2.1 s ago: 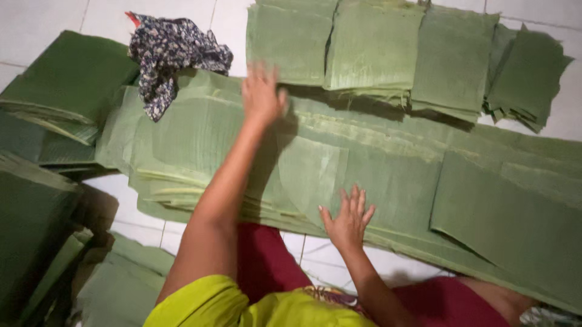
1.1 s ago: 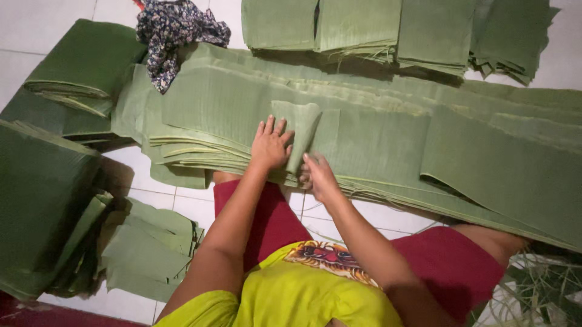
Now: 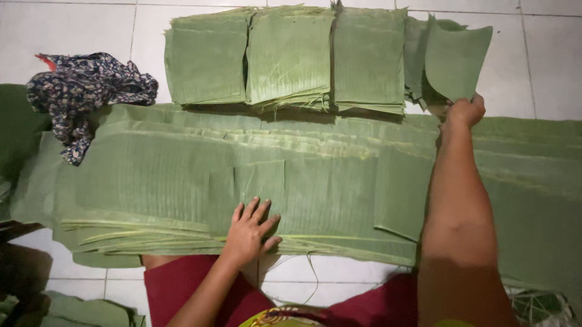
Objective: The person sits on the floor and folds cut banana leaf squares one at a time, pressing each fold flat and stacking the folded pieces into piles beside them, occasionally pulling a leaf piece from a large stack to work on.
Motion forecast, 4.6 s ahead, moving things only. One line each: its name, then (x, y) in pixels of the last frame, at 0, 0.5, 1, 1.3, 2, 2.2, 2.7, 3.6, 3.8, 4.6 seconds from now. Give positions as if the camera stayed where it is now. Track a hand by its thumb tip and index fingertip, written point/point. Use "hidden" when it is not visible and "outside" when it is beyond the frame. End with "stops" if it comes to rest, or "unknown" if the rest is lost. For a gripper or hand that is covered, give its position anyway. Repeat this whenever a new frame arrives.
small tapered banana leaf piece: (455, 62) (434, 98) stops
long banana leaf with dark folded tip: (509, 218) (509, 218) (414, 191) (403, 199) (401, 187) (403, 185) (419, 183) (393, 176) (389, 175) (396, 176)
bundle of banana leaf squares: (259, 189) (259, 189) (259, 189) (259, 189) (259, 189) (275, 210) (292, 190) hidden hidden (287, 185)
left hand: (278, 237)/(277, 215) (280, 236)/(280, 219) (283, 218)/(283, 211) (284, 215)/(286, 208) (285, 218)/(290, 213) (312, 221)/(313, 216) (321, 217)/(326, 207) (313, 191)/(317, 171) (314, 199)/(321, 180) (319, 215)/(327, 202)
right hand: (465, 96)/(468, 84) (378, 197)/(376, 165) (544, 193)/(550, 192) (331, 223)/(325, 221) (337, 204)/(336, 206) (371, 205)/(370, 207) (342, 224)/(339, 227) (280, 242)/(281, 246) (306, 268)/(308, 274) (355, 213)/(355, 217)

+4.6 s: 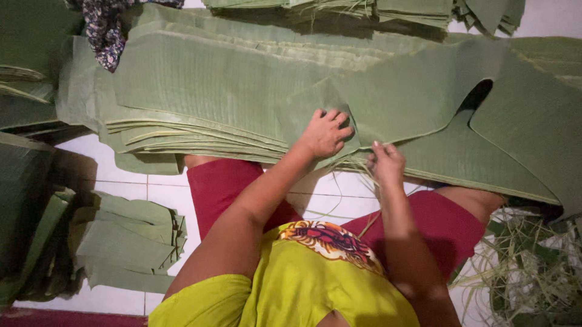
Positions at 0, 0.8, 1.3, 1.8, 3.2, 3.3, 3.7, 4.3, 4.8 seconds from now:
long banana leaf with dark folded tip: (432, 93) (432, 114) (440, 115) (444, 116) (446, 139) (444, 142) (444, 143) (460, 153) (418, 112)
bundle of banana leaf squares: (314, 109) hidden hidden hidden hidden hidden (290, 111) (311, 126) (315, 93)
left hand: (341, 143)/(351, 131) (339, 114)/(346, 91) (337, 128)/(349, 111) (340, 144)/(353, 135) (337, 126)/(346, 106) (335, 128)/(347, 109) (337, 131)/(348, 115) (340, 139)/(339, 129) (303, 77)/(300, 63)
right hand: (377, 143)/(376, 148) (298, 163)/(299, 170) (368, 241)/(373, 241) (397, 147)/(393, 154) (320, 169)/(317, 173) (303, 178)/(298, 183) (344, 228)/(350, 235) (395, 177)/(395, 191) (360, 158)/(358, 166)

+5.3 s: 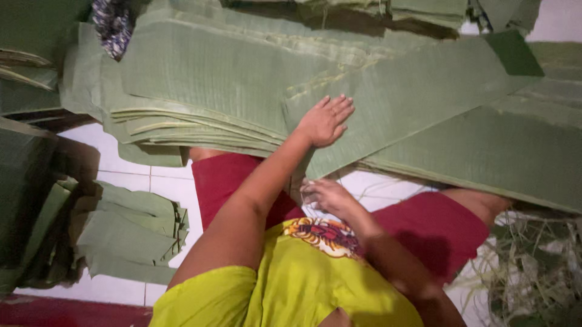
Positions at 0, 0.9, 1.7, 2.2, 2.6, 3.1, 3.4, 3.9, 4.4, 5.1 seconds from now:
long banana leaf with dark folded tip: (418, 95) (419, 94) (437, 94) (382, 102) (373, 88) (373, 88) (375, 85) (417, 105) (354, 102) (354, 102)
bundle of banana leaf squares: hidden hidden (322, 121) hidden hidden hidden hidden (318, 124) (288, 111) (306, 123)
left hand: (343, 130)/(352, 108) (351, 147)/(360, 136) (356, 141)/(366, 118) (342, 80)/(341, 61) (339, 123)/(346, 103) (339, 134)/(350, 120) (343, 139)/(353, 127) (339, 111)/(345, 84) (336, 111)/(338, 90) (344, 128)/(348, 109)
right hand: (313, 183)/(310, 187) (393, 142)/(388, 142) (422, 161)/(424, 161) (322, 176)/(318, 175) (329, 190)/(327, 194) (397, 148)/(396, 140) (365, 130)/(363, 134) (408, 158)/(405, 164) (315, 172)/(312, 174) (406, 201)/(410, 205)

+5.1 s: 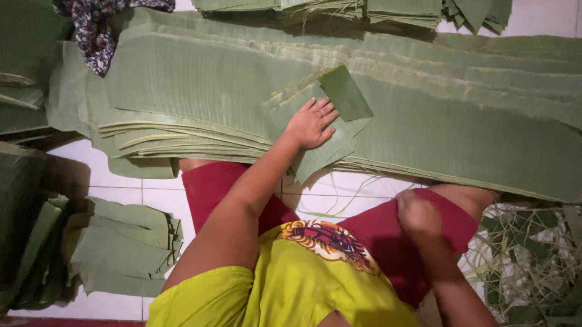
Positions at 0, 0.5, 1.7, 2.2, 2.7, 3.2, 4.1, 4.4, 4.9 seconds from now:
long banana leaf with dark folded tip: (341, 104) (342, 99) (449, 105) (449, 105) (449, 105) (449, 105) (446, 102) (449, 101) (444, 105)
bundle of banana leaf squares: (296, 127) (294, 123) (315, 124) (349, 139) (354, 104) (341, 104) outside outside outside
left hand: (333, 130)/(336, 111) (334, 140)/(342, 128) (284, 134)/(280, 134) (312, 137)/(323, 146) (307, 128)/(310, 110) (305, 124)/(299, 119) outside (203, 3)/outside (255, 9)/outside
right hand: (399, 199)/(403, 202) (355, 129)/(355, 132) (337, 128)/(341, 123) (372, 141)/(378, 136) (366, 137)/(369, 124) (358, 132)/(373, 125) (440, 134)/(457, 121) (449, 136)/(456, 128) (446, 141)/(450, 132)

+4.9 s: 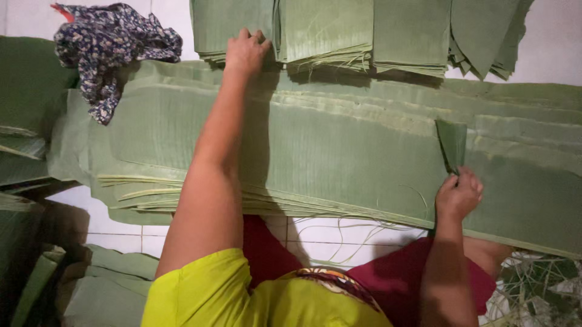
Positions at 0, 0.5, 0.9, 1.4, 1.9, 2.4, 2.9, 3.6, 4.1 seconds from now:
long banana leaf with dark folded tip: (451, 145) (420, 155) (330, 177) (325, 178) (327, 184) (326, 184) (330, 186) (501, 94) (486, 27)
bundle of banana leaf squares: (233, 25) (235, 40) stops
left hand: (260, 51)/(273, 38) (277, 75)/(269, 45) (364, 167)/(366, 141) (353, 171)/(352, 145) (354, 170)/(353, 143) (355, 170)/(354, 143) (343, 154)/(344, 130) (329, 203)/(338, 171) (328, 215)/(334, 183)
right hand: (454, 178)/(457, 170) (447, 171)/(444, 167) (360, 169)/(353, 169) (331, 221)/(330, 231) (354, 228)/(370, 213) outside/(579, 262) (372, 180)/(371, 174) (490, 124)/(491, 123) (496, 41)/(492, 40)

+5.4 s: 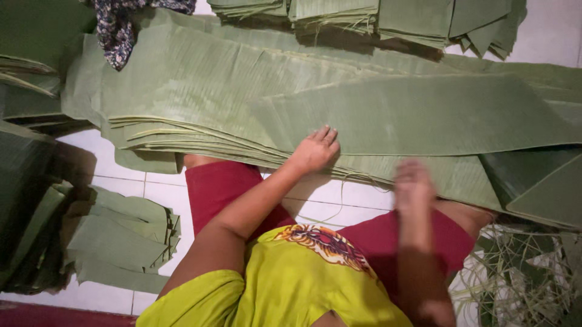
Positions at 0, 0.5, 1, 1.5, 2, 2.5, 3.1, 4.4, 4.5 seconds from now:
long banana leaf strip: (418, 116) (418, 113) (459, 131) (413, 112) (417, 119) (450, 146) (396, 109) (399, 118) (380, 122)
small stack of banana leaf squares: hidden hidden (298, 130) (301, 129) (304, 127) (319, 130) hidden (310, 129) (296, 126)
left hand: (334, 153)/(332, 144) (328, 137)/(331, 130) (328, 137)/(331, 117) (339, 146)/(349, 132) (342, 147)/(348, 132) (339, 138)/(341, 122) (342, 144)/(350, 130) (333, 118)/(335, 106) (308, 96)/(307, 85)
right hand: (418, 162)/(410, 157) (373, 149)/(371, 151) (409, 182)/(403, 182) (328, 168)/(326, 171) (388, 161)/(387, 166) (419, 190)/(418, 193) (353, 164)/(350, 163) (393, 178)/(387, 183) (353, 169)/(347, 174)

